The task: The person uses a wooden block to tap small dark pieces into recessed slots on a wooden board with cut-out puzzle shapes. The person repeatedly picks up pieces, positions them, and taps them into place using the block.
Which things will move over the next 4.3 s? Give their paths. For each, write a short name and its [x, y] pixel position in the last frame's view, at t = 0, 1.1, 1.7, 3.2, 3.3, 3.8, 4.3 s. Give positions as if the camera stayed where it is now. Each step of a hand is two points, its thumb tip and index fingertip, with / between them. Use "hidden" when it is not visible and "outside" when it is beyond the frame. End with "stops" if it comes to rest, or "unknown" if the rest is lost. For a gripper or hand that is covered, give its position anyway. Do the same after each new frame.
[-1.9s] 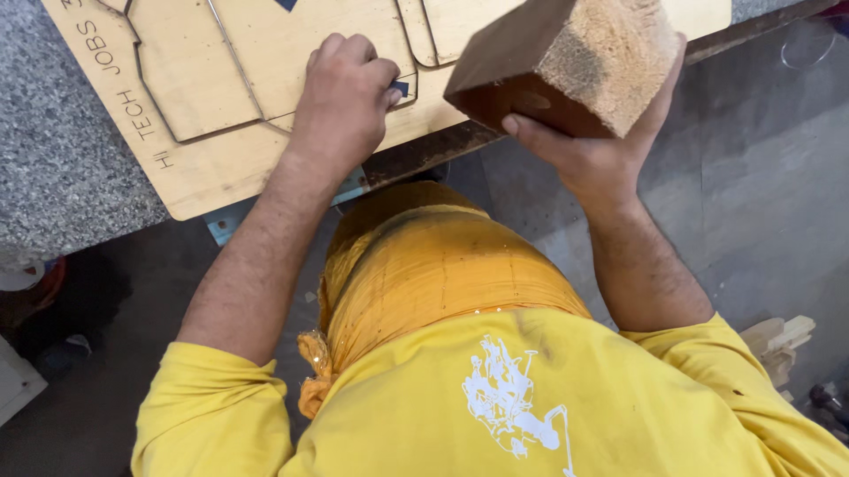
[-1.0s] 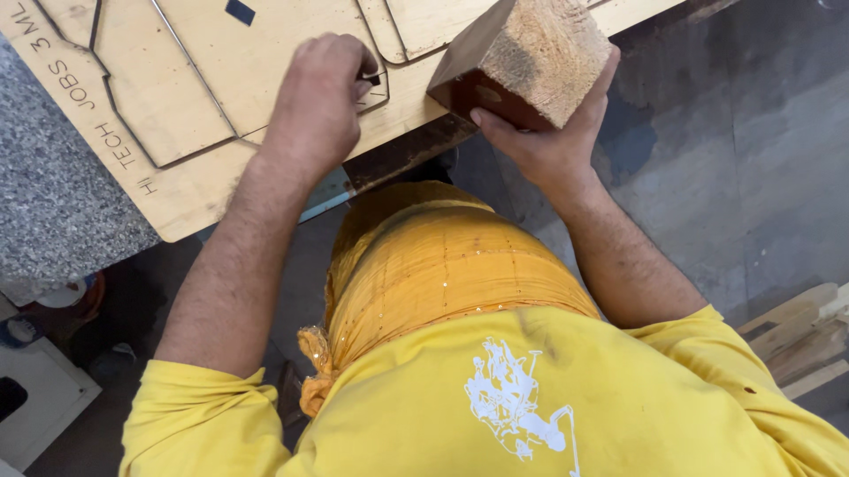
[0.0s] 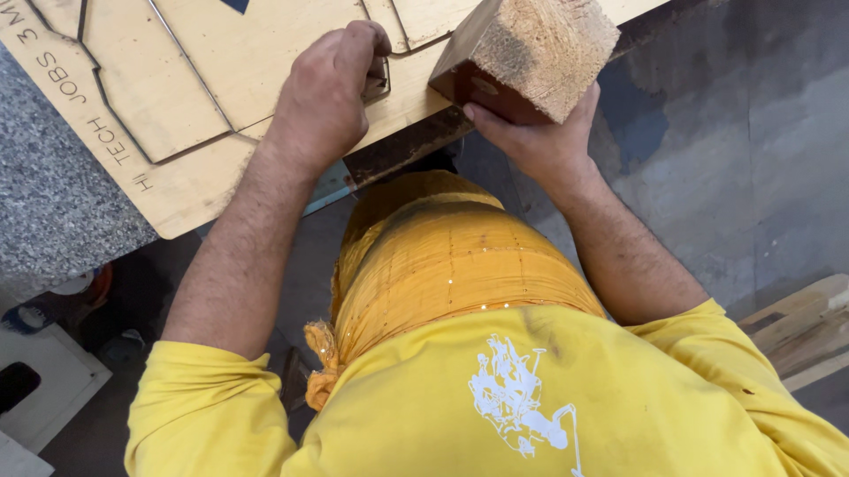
wooden block: [524, 56] [534, 51] [530, 60] [525, 47] [575, 58] [388, 41] [403, 26]
small dark metal piece: [378, 69] [383, 70] [384, 71] [381, 87] stops
left hand: [365, 64]/[376, 42] [369, 67]/[373, 65] [367, 70]/[373, 70] [360, 86]/[363, 49] [349, 106]/[332, 49] [347, 160]/[306, 100] [348, 153]/[304, 94]
right hand: [471, 110]/[511, 61] [477, 105]/[519, 51] [466, 119]/[493, 69] [453, 109]/[462, 63] [470, 113]/[477, 77] [371, 116]/[403, 14] [390, 102]/[401, 29]

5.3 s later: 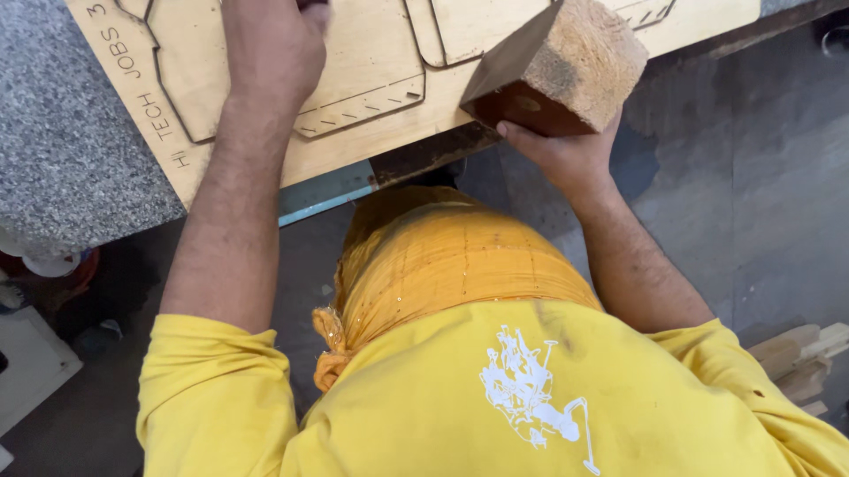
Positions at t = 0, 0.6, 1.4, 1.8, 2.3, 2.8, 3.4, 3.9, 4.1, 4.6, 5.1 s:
wooden block: [557, 70] [556, 78] [559, 80] [552, 79] [482, 80] [498, 73] [437, 67] [429, 61] [503, 48] [530, 141] [534, 146]
small dark metal piece: [313, 4] [366, 95] [393, 92] [391, 95] [388, 95] [388, 102] hidden hidden hidden hidden hidden
left hand: [339, 18]/[325, 11] [379, 95]/[386, 92] [383, 83]/[389, 86] [375, 89]/[387, 88] [374, 99]/[385, 86] [377, 105]/[383, 86] [329, 112]/[325, 105] [314, 110]/[312, 105] [315, 105]/[310, 102] [447, 21]/outside [457, 9]/outside
right hand: [506, 126]/[539, 82] [504, 126]/[539, 83] [505, 122]/[538, 78] [499, 121]/[537, 78] [448, 142]/[523, 61] [450, 126]/[510, 52] [404, 119]/[430, 55] [412, 116]/[448, 27] [473, 107]/[511, 46] [494, 171]/[564, 118] [505, 182]/[564, 105]

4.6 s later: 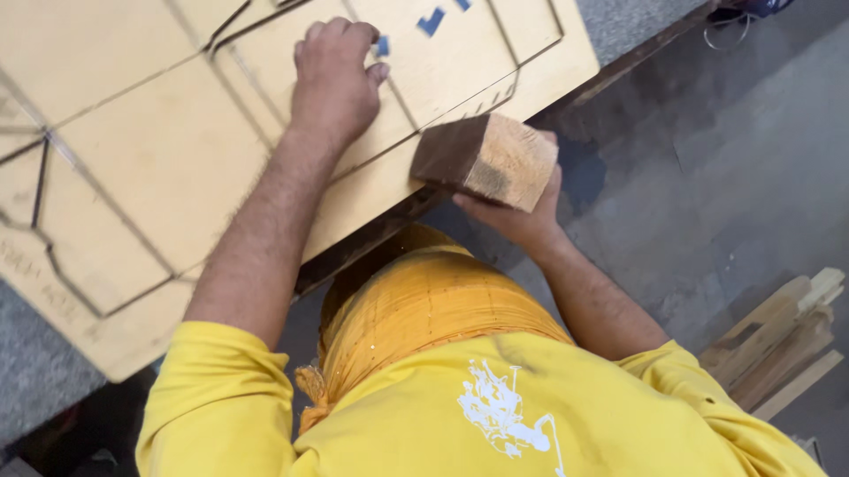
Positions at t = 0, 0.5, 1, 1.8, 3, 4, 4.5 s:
wooden block: [484, 160] [488, 165] [479, 149] [460, 164] [431, 164] [368, 151] [368, 149]
small dark metal piece: [382, 46] [352, 61] [322, 77] [347, 166] [348, 169] stops
left hand: [384, 69]/[371, 41] [391, 55]/[376, 37] [367, 68]/[341, 66] [302, 162]/[297, 140] [301, 161]/[295, 151] [307, 166]/[303, 158] [318, 171]/[301, 154]
right hand: [459, 194]/[509, 134] [470, 204]/[505, 125] [463, 187]/[497, 107] [438, 207]/[461, 160] [409, 214]/[435, 155] [346, 188]/[385, 121] [355, 191]/[393, 120]

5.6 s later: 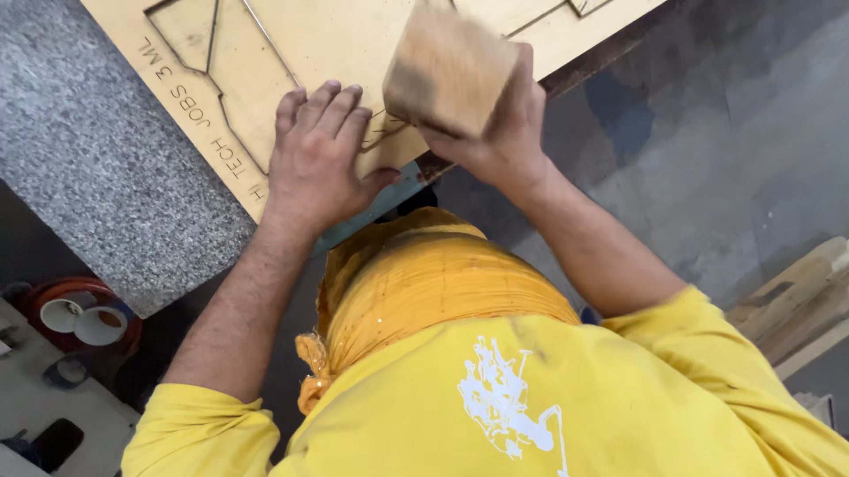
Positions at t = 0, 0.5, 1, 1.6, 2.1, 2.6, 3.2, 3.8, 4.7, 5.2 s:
wooden block: [450, 70] [619, 36] [526, 107] [550, 71] [574, 54] [481, 123] [450, 127] [404, 109] [378, 90] [393, 94]
small dark metal piece: hidden hidden outside [350, 45] [300, 106] [315, 116] [321, 112] [324, 113] [324, 110] [324, 119]
left hand: [390, 175]/[357, 106] [392, 152]/[361, 99] outside outside [289, 96]/[290, 88] [283, 107]/[287, 90] [292, 106]/[287, 97] [310, 107]/[290, 97] [311, 106]/[295, 86] [264, 127]/[245, 111]
right hand: [439, 122]/[499, 38] [555, 90]/[640, 30] [498, 148]/[552, 77] [511, 124]/[550, 63] [521, 94]/[610, 37] [444, 171]/[475, 135] [414, 175]/[440, 138] [376, 147]/[418, 82] [346, 125]/[389, 45] [368, 133]/[409, 62]

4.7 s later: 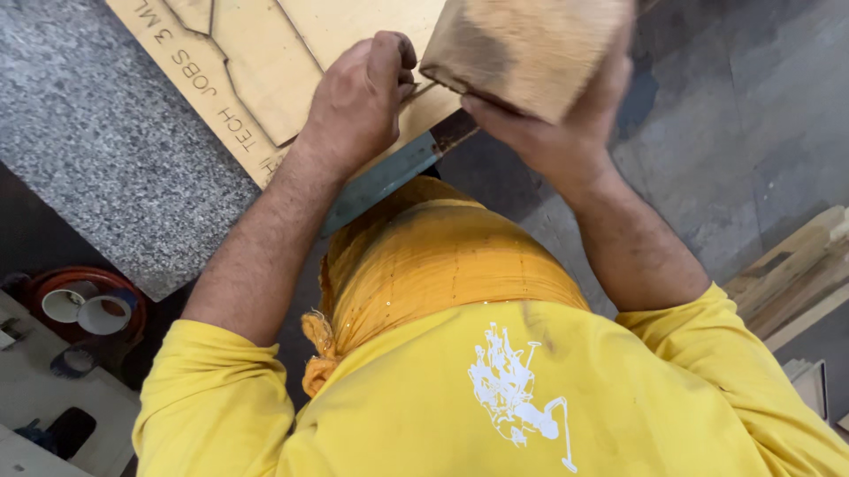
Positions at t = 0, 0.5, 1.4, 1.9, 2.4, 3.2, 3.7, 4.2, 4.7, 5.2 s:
wooden block: [525, 56] [551, 59] [653, 6] [615, 71] [629, 49] [586, 81] [562, 105] [539, 103] [499, 92] [482, 83]
small dark metal piece: [409, 83] [408, 94] [407, 113] stops
small dark metal piece: hidden hidden hidden outside outside [385, 108] [387, 113] [392, 113] [386, 131] [385, 134]
left hand: [403, 77]/[399, 53] [358, 98]/[344, 79] [364, 100]/[348, 79] outside outside [382, 110]/[378, 75] [372, 108]/[369, 80] [377, 106]/[374, 89] [371, 129]/[368, 112] [383, 133]/[363, 113]
right hand: [474, 95]/[556, 2] [510, 103]/[579, 22] [601, 68]/[677, 4] [584, 121]/[635, 47] [586, 107]/[628, 48] [538, 143]/[574, 101] [518, 164]/[554, 120] [489, 168]/[528, 110] [466, 162]/[512, 77] [455, 148]/[549, 45]

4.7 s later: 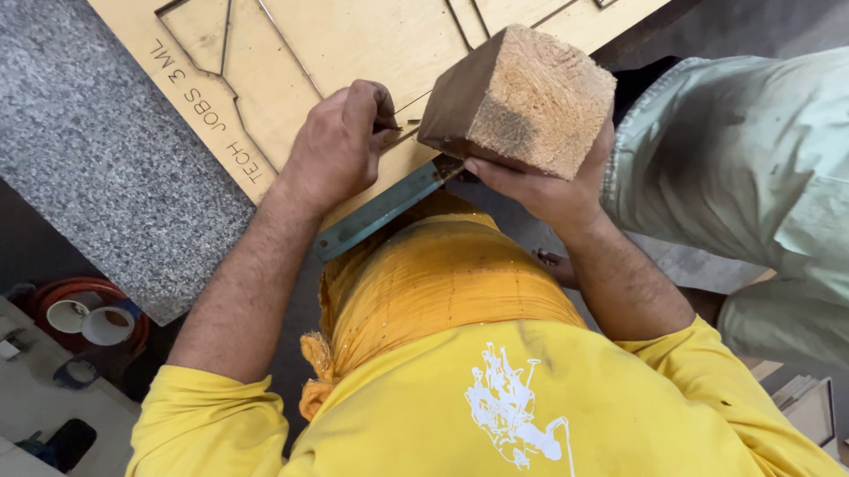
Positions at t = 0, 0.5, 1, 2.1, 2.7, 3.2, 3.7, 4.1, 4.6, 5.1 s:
wooden block: [517, 102] [504, 92] [470, 104] [663, 121] [663, 124] [601, 96] [593, 85] [733, 150] [823, 118] [712, 59]
small dark metal piece: [395, 127] [394, 131] [387, 131] [481, 113] [475, 106] [473, 108] [470, 111] [521, 106] stops
left hand: [380, 122]/[379, 106] [391, 127]/[373, 106] [389, 134]/[376, 109] [477, 117]/[470, 105] [453, 99]/[456, 100] [450, 104]/[456, 101] [453, 108]/[459, 101] [469, 93]/[469, 66] [459, 81]/[451, 75] [460, 71]/[457, 65]
right hand: [475, 169]/[533, 88] [467, 156]/[579, 63] [436, 156]/[502, 69] [594, 174]/[649, 139] [595, 178]/[668, 137] [540, 135]/[650, 76] [535, 131]/[644, 69] [602, 154]/[730, 105] [642, 154]/[766, 93] [635, 119]/[769, 50]

